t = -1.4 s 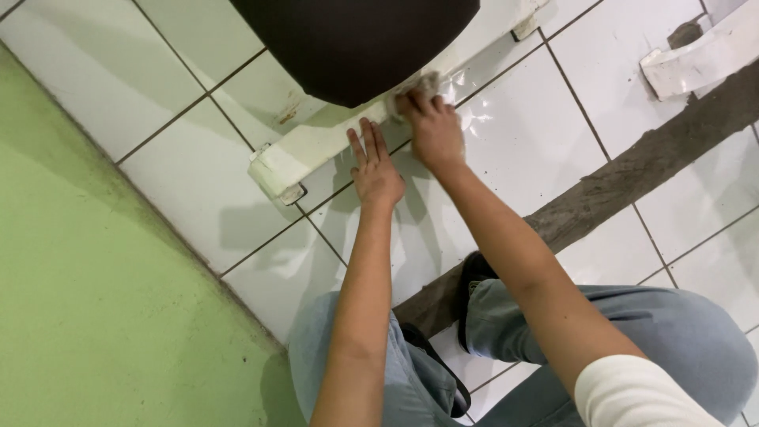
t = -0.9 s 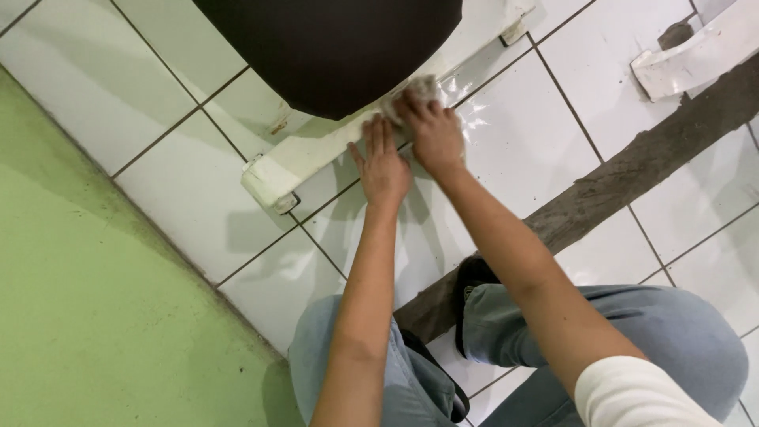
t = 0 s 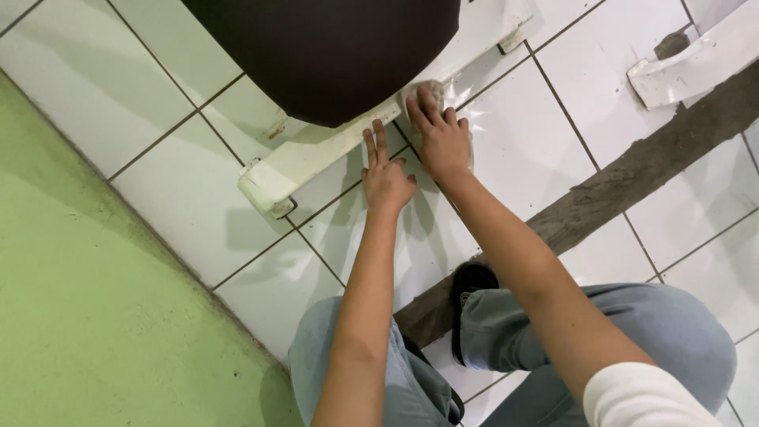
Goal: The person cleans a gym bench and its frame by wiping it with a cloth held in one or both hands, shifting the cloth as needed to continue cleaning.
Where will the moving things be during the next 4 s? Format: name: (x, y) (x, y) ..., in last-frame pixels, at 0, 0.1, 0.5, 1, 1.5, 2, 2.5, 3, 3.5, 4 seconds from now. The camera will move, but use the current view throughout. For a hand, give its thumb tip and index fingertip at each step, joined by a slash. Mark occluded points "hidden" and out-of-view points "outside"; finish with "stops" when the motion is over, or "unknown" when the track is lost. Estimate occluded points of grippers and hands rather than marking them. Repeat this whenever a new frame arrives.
grayish-white cleaning cloth: (427, 98) (430, 96) (427, 96) (410, 125) (400, 121) (390, 114) (398, 113) (444, 95) (465, 70) (518, 48)
left hand: (410, 182)/(405, 167) (409, 180)/(405, 165) (412, 183)/(407, 162) (415, 184)/(402, 168) (395, 176)/(395, 150) (388, 173)/(380, 148) (379, 166)/(375, 152) (404, 162)/(391, 132) (418, 163)/(403, 127) (455, 114)/(454, 74)
right hand: (430, 132)/(412, 93) (432, 129)/(417, 90) (429, 136)/(410, 88) (423, 146)/(410, 96) (397, 141)/(399, 93) (390, 144)/(382, 100) (394, 142)/(379, 101) (442, 125)/(429, 80) (467, 93)/(451, 48) (501, 65)/(485, 20)

